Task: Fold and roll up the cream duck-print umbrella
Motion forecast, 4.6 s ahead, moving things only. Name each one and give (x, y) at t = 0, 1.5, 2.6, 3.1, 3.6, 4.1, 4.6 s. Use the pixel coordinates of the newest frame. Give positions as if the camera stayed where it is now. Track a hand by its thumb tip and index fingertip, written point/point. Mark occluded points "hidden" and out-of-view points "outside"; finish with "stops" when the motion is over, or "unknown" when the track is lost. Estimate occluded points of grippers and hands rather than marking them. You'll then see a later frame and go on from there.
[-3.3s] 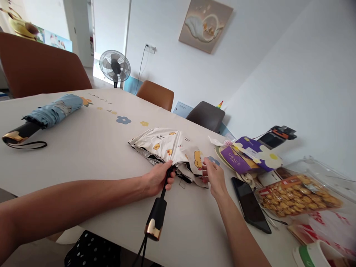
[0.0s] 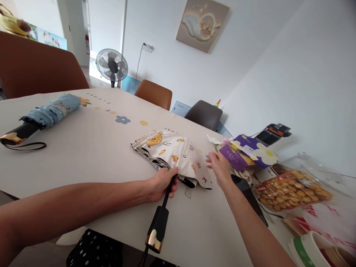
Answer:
cream duck-print umbrella: (172, 158) (175, 157) (170, 156) (172, 158) (177, 158) (178, 160) (180, 157)
left hand: (178, 167)/(176, 175) (177, 166)/(176, 175) (179, 164)/(176, 175) (178, 173)/(179, 180) (182, 168)/(181, 185) (175, 167)/(179, 183) (175, 159)/(179, 175)

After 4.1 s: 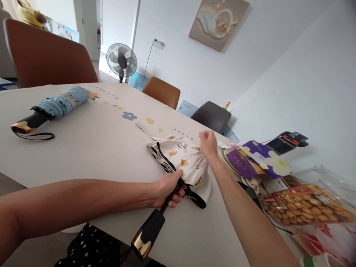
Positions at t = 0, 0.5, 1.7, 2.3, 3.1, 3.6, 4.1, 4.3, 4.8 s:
cream duck-print umbrella: (183, 162) (186, 160) (185, 157) (187, 163) (188, 166) (191, 167) (186, 158) (180, 155) (177, 158)
left hand: (180, 169)/(183, 186) (181, 162)/(184, 179) (181, 163)/(179, 175) (185, 169)/(181, 181) (188, 175)/(179, 184) (190, 175)/(180, 185) (182, 167)/(182, 181) (178, 164)/(180, 177) (177, 167)/(179, 176)

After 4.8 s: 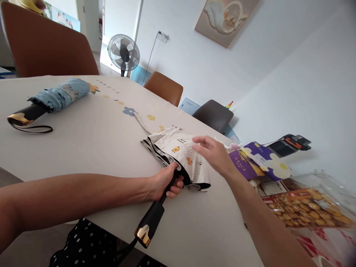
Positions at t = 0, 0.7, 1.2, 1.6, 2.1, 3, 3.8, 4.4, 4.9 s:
cream duck-print umbrella: (178, 156) (178, 153) (178, 154) (179, 155) (184, 157) (187, 156) (182, 153) (180, 151) (178, 149)
left hand: (178, 166)/(180, 175) (179, 164)/(182, 174) (191, 177)/(180, 178) (188, 174)/(181, 178) (184, 166)/(175, 167) (185, 156)/(181, 166) (181, 161)/(176, 170) (179, 158)/(176, 169) (177, 157)/(178, 169)
right hand: (193, 147)/(194, 141) (199, 160)/(196, 154) (193, 174)/(190, 161) (194, 180)/(196, 163) (210, 166)/(217, 157) (217, 160)/(218, 161) (208, 165)/(216, 156) (222, 141)/(222, 143) (199, 107)/(203, 109)

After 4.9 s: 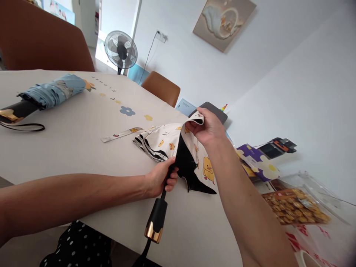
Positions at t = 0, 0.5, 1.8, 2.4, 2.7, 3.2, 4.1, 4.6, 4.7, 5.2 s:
cream duck-print umbrella: (175, 150) (171, 149) (172, 149) (179, 155) stops
left hand: (174, 158)/(175, 170) (173, 159)/(174, 167) (176, 155)/(174, 165) (179, 162)/(180, 175) (179, 162)/(180, 175) (178, 164)/(179, 170) (182, 168)/(181, 173) (180, 165)/(180, 173) (180, 165)/(179, 173) (183, 167)/(179, 174)
right hand: (196, 109)/(201, 112) (184, 121)/(182, 122) (188, 150)/(184, 144) (185, 171)/(182, 164) (185, 173)/(180, 170) (185, 174)/(180, 170) (184, 172)/(179, 169) stops

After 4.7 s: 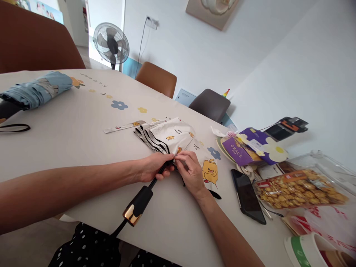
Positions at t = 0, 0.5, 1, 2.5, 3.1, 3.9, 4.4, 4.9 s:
left hand: (175, 154)/(174, 162) (178, 155)/(174, 163) (176, 155)/(169, 160) (177, 161)/(174, 165) (177, 159)/(171, 163) (176, 163)/(170, 165) (176, 160)/(171, 164) (175, 159)/(170, 164)
right hand: (178, 160)/(174, 159) (177, 160)/(175, 160) (188, 142)/(187, 139) (170, 121)/(171, 126) (176, 145)/(171, 138) (175, 139)/(172, 136) (213, 171)/(217, 162) (209, 171)/(206, 160)

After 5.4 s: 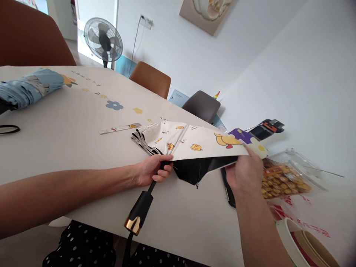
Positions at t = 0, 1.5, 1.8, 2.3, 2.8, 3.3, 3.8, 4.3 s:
cream duck-print umbrella: (175, 147) (167, 145) (168, 147) (168, 148) (169, 148) (174, 145) (186, 150) (187, 151)
left hand: (173, 158)/(170, 164) (177, 165)/(170, 169) (178, 168)/(171, 169) (179, 167)/(172, 170) (178, 164)/(171, 171) (186, 169)/(171, 177) (182, 157)/(186, 179) (186, 168)/(183, 177)
right hand: (226, 146)/(226, 139) (181, 153)/(170, 149) (178, 160)/(166, 157) (176, 161)/(165, 158) (188, 166)/(182, 169) (184, 151)/(170, 157) (185, 157)/(181, 158) (184, 157)/(185, 152)

